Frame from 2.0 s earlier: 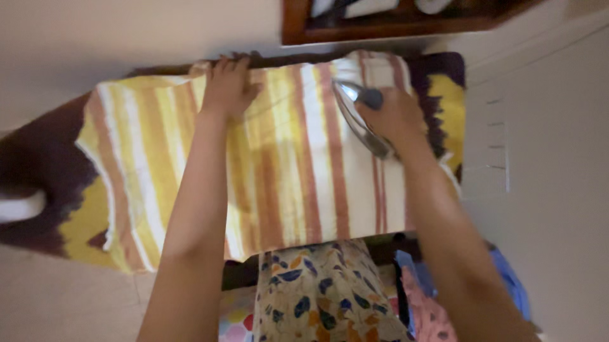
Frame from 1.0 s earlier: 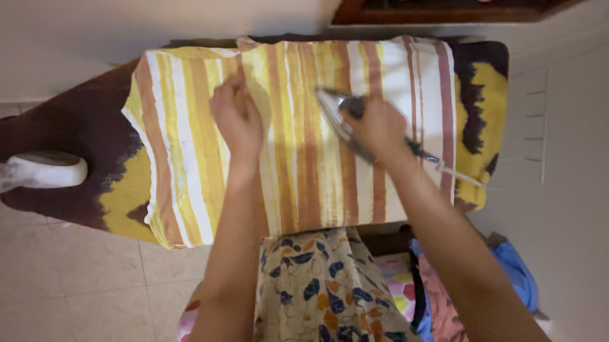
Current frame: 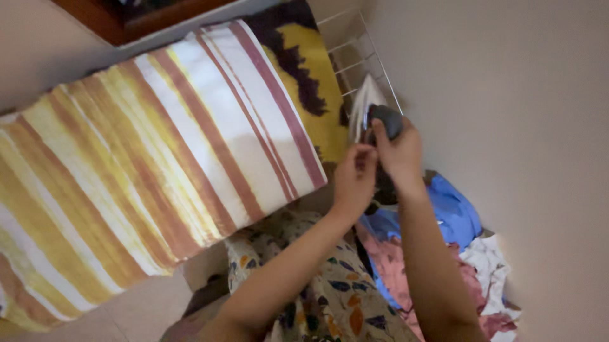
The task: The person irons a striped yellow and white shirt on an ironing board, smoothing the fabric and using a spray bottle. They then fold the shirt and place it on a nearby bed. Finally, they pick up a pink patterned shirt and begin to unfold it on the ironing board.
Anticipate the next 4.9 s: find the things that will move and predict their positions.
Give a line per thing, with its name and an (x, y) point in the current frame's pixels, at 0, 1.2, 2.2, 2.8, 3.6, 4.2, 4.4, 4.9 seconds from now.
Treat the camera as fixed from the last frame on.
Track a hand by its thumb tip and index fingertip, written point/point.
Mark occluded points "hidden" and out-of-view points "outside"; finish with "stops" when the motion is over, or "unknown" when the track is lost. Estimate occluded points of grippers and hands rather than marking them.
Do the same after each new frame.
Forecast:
dark grey iron: (373, 122) (333, 89) stops
yellow and white striped shirt: (133, 171) (133, 171) (75, 197) (77, 209) (115, 178) (137, 191) (125, 183) (114, 190)
left hand: (372, 155)/(371, 153) (128, 211)/(113, 206) outside (12, 284)/(3, 282) (271, 205)/(279, 196) (302, 222)/(298, 214) (301, 224)/(307, 226) (147, 133)/(133, 120)
right hand: (376, 123)/(385, 123) (181, 223)/(169, 199) outside (57, 201)/(31, 187) (294, 186)/(312, 179) (313, 209)/(314, 201) (313, 205)/(319, 199) (212, 92)/(194, 73)

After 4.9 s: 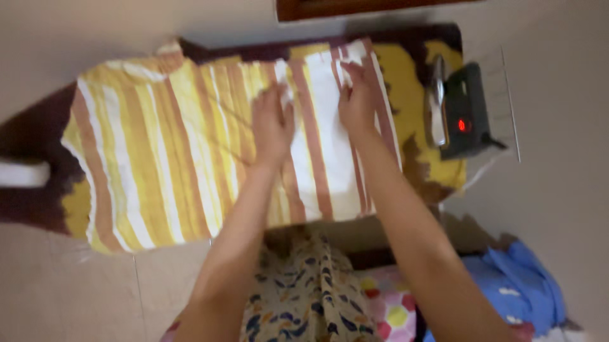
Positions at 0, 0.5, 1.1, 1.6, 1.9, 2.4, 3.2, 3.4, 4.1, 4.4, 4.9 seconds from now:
yellow and white striped shirt: (233, 147) (236, 151) (234, 150) (231, 147) (231, 147) (231, 147) (231, 147) (231, 147) (238, 140) (238, 155) (240, 159)
left hand: (289, 104)/(284, 88) (286, 59)/(274, 54) (304, 65)/(282, 56) (193, 169)/(166, 163) (243, 195)/(230, 173) (291, 203)/(281, 180) (320, 217)/(314, 195) (330, 235)/(334, 227) (300, 212)/(302, 208) (319, 245)/(320, 239) (329, 259)/(329, 254)
right hand: (348, 86)/(343, 64) (346, 50)/(351, 47) (367, 47)/(374, 39) (255, 176)/(253, 156) (322, 179)/(325, 153) (359, 201)/(367, 181) (378, 199)/(394, 189) (384, 193)/(414, 185) (382, 215)/(388, 206) (369, 235)/(360, 229) (356, 208)/(339, 198)

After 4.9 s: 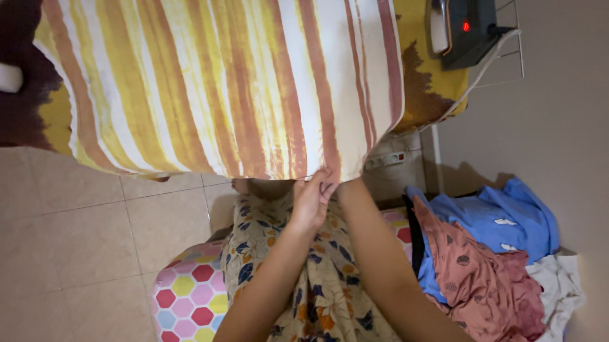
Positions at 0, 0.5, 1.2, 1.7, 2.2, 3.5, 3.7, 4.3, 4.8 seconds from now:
yellow and white striped shirt: (228, 71) (225, 70) (222, 61) (222, 61) (222, 61) (222, 61) (222, 61) (220, 65) (243, 71)
left hand: (326, 170)/(325, 166) (332, 169)/(330, 169) (307, 133)/(302, 110) (291, 109)/(281, 83) (285, 18)/outside (331, 56)/(332, 26) (323, 76)/(321, 47) (329, 17)/outside outside
right hand: (352, 130)/(335, 125) (439, 126)/(411, 107) (324, 132)/(321, 119) (361, 91)/(363, 65) (324, 82)/(316, 62) (362, 104)/(362, 80) (384, 92)/(408, 75) (383, 85)/(400, 84) (326, 62)/(350, 21)

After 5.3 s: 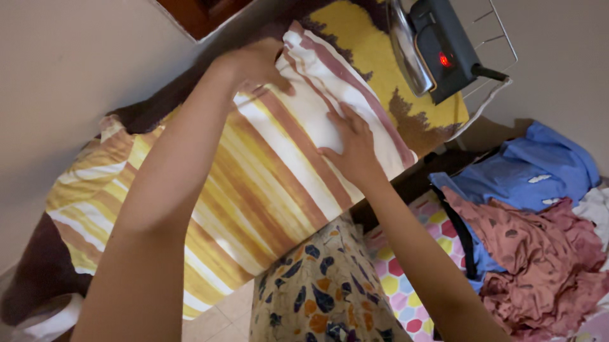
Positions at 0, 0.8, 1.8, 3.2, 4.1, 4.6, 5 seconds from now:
yellow and white striped shirt: (238, 181) (235, 178) (224, 193) stops
white spray bottle with red nozzle: (46, 321) (46, 321) (46, 321) (46, 321) (46, 321) (29, 319) (193, 272)
left hand: (287, 95)/(288, 67) (310, 49)/(292, 28) (281, 117)/(284, 91) (201, 113)/(170, 86) (48, 248)/(34, 253) (20, 331)/outside (194, 304)/(167, 285)
right hand: (318, 152)/(330, 113) (334, 163)/(333, 147) (317, 77)/(319, 45) (272, 63)/(273, 26) (150, 148)/(128, 122) outside (132, 319)/(119, 297)

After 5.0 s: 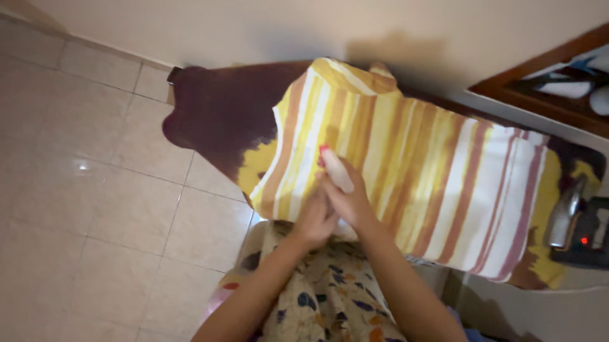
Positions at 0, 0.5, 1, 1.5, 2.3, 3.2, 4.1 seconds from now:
dark grey iron: (580, 228) (580, 228) (580, 228) (580, 228) (580, 228) (569, 218) (527, 171)
white spray bottle with red nozzle: (339, 190) (444, 244) (476, 261) (302, 168) (224, 115) stops
left hand: (341, 208)/(338, 180) (452, 263)/(461, 236) (486, 284)/(492, 260) (310, 193)/(298, 169) (328, 178)/(317, 163) (523, 192)/(530, 183) (468, 123)/(465, 118)
right hand: (319, 174)/(323, 153) (443, 221)/(447, 226) (473, 241)/(501, 237) (288, 183)/(294, 155) (321, 143)/(327, 123) (597, 196)/outside (544, 153)/(557, 147)

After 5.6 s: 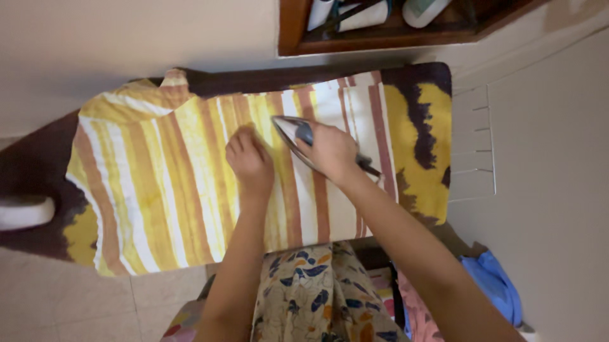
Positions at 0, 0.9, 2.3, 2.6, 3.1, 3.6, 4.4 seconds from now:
dark grey iron: (309, 144) (194, 156) (371, 125) (364, 157) (355, 195) (386, 194) (154, 289)
left hand: (256, 144)/(251, 126) (190, 100)/(185, 89) (306, 151)/(293, 129) (321, 173)/(302, 151) (294, 199)/(276, 181) (288, 202)/(275, 180) (204, 228)/(196, 218)
right hand: (297, 143)/(308, 129) (226, 140)/(232, 116) (375, 103)/(398, 100) (358, 136)/(375, 127) (331, 168)/(341, 158) (383, 147)/(396, 139) (223, 210)/(244, 201)

